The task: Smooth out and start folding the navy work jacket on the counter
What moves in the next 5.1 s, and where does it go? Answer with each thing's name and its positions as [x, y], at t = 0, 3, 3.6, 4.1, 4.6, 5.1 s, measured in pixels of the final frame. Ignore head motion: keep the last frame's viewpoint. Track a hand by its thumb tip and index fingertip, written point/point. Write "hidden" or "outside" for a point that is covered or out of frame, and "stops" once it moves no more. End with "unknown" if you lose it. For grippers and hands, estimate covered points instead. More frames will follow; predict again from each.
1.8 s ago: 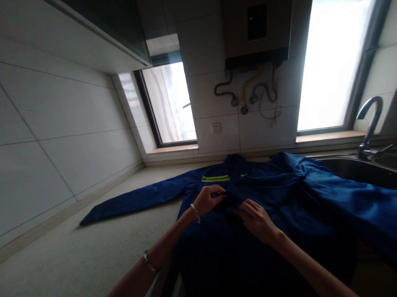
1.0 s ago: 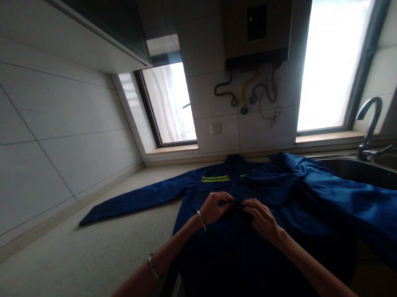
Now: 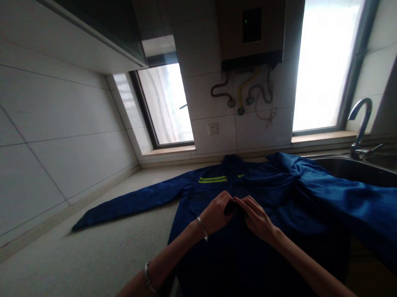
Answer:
left hand: [234, 216]/[236, 205] [192, 198]/[189, 190] [193, 198]/[189, 190] [189, 194]/[182, 188] [218, 193]/[213, 186] unknown
right hand: [249, 214]/[236, 200] [281, 155]/[280, 153] unknown

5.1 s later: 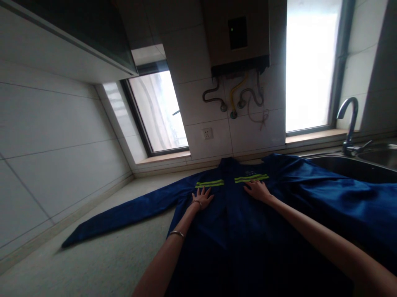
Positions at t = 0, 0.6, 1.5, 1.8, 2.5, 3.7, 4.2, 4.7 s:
navy work jacket with yellow stripes: [235, 213] [235, 213] [238, 220] stops
right hand: [245, 187]/[245, 182] [246, 188]/[247, 185] [249, 197]/[252, 194] [245, 178]/[248, 180] [235, 166]/[240, 166] [244, 173]/[243, 172] unknown

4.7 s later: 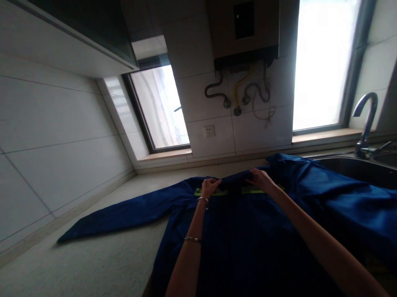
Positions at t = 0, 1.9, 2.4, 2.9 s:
left hand: [222, 180]/[219, 184] [215, 178]/[215, 181] [214, 178]/[216, 176] [216, 184]/[214, 182]

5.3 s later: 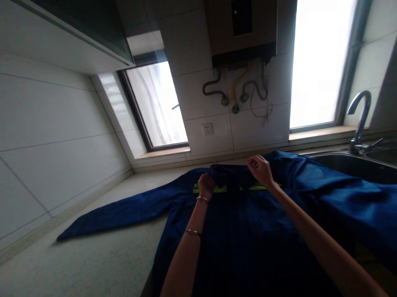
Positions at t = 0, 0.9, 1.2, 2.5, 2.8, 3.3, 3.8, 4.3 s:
left hand: [207, 171]/[211, 176] [211, 171]/[212, 177] [215, 172]/[213, 179] [211, 176]/[212, 175] [215, 179]/[216, 175] [229, 165]/[231, 164] [245, 167]/[244, 172] [247, 161]/[246, 166]
right hand: [250, 162]/[249, 162] [224, 171]/[222, 172] [225, 170]/[222, 171] unknown

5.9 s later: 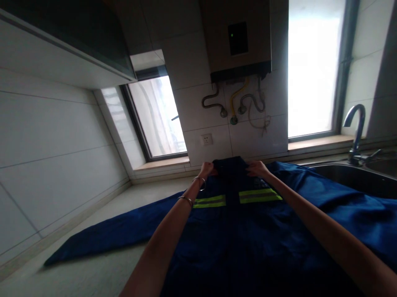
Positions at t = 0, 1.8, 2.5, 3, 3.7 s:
left hand: [217, 163]/[216, 163] [221, 196]/[220, 190] [212, 191]/[205, 189] [213, 192]/[208, 185] [217, 194]/[216, 189]

